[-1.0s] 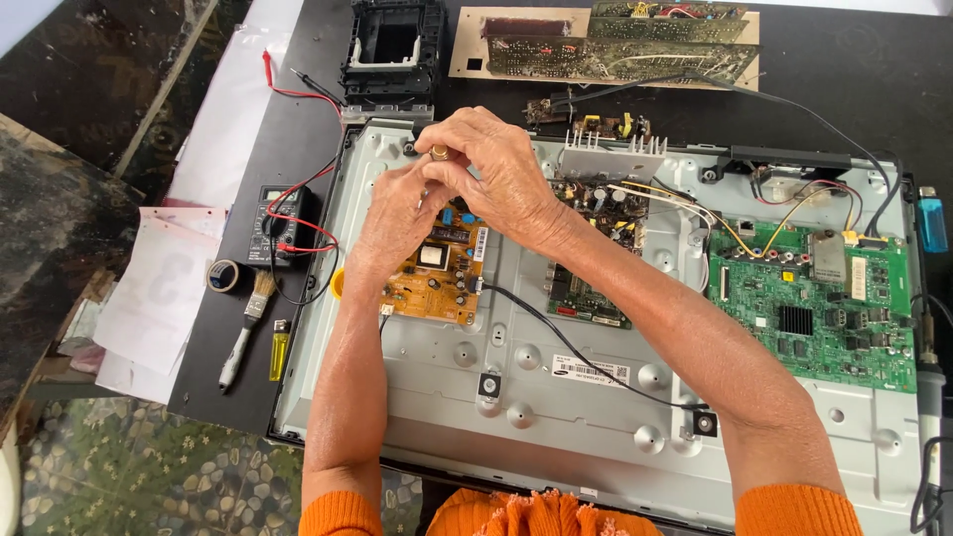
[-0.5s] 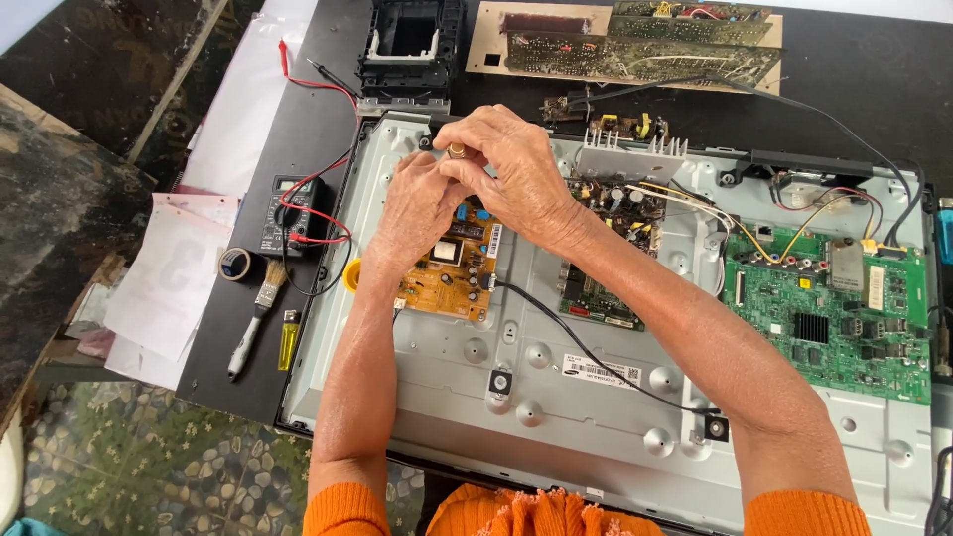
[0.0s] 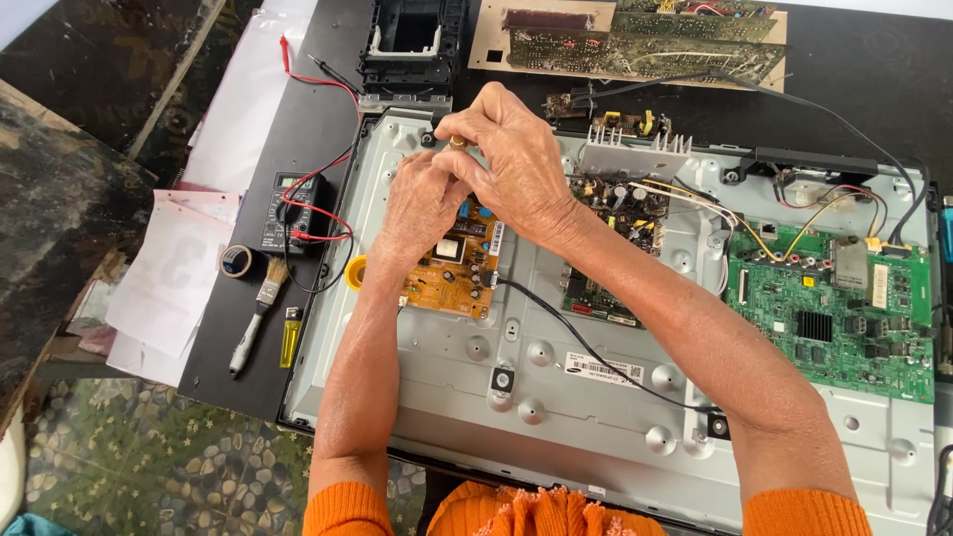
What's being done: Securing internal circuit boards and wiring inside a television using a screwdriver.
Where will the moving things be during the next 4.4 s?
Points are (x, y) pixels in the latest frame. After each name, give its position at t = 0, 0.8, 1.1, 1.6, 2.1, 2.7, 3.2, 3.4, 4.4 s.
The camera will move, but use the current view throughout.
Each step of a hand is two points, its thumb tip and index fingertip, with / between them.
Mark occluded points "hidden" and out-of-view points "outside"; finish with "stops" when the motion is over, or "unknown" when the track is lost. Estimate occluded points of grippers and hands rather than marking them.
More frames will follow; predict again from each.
left hand: (464, 173)/(450, 190) (462, 172)/(464, 181) (459, 178)/(465, 171) (464, 168)/(468, 163) (460, 164)/(460, 172) (462, 172)/(463, 137) (465, 172)/(478, 156) (474, 168)/(470, 157) (465, 169)/(473, 150)
right hand: (450, 146)/(442, 134) (452, 148)/(446, 117) (459, 139)/(440, 125) (463, 132)/(435, 110) (454, 149)/(447, 123) (452, 154)/(452, 146) (473, 149)/(455, 128) (454, 158)/(465, 143) (463, 157)/(456, 133)

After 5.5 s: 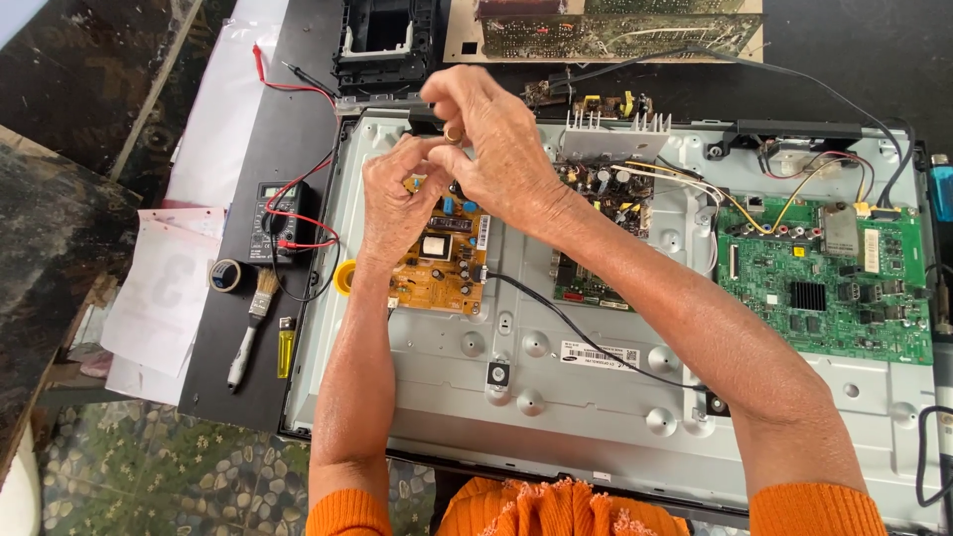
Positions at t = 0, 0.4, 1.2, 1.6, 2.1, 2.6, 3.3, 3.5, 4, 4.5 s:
screwdriver with amber handle: (451, 138) (446, 139) (439, 138) (444, 139) (446, 141) (456, 147) (448, 157) (453, 157) (468, 160) (525, 153)
left hand: (450, 162)/(456, 145) (443, 163)/(449, 144) (444, 162)/(443, 154) (454, 163)/(447, 150) (452, 164)/(453, 160) (452, 169)/(457, 147) (449, 176)/(452, 173) (452, 176)/(452, 174) (468, 183)/(451, 180) (443, 179)/(455, 177)
right hand: (446, 151)/(437, 113) (445, 150)/(433, 130) (436, 150)/(440, 134) (437, 150)/(434, 140) (452, 152)/(429, 140) (442, 149)/(443, 144) (452, 161)/(441, 150) (444, 161)/(444, 147) (463, 158)/(461, 155) (523, 144)/(518, 143)

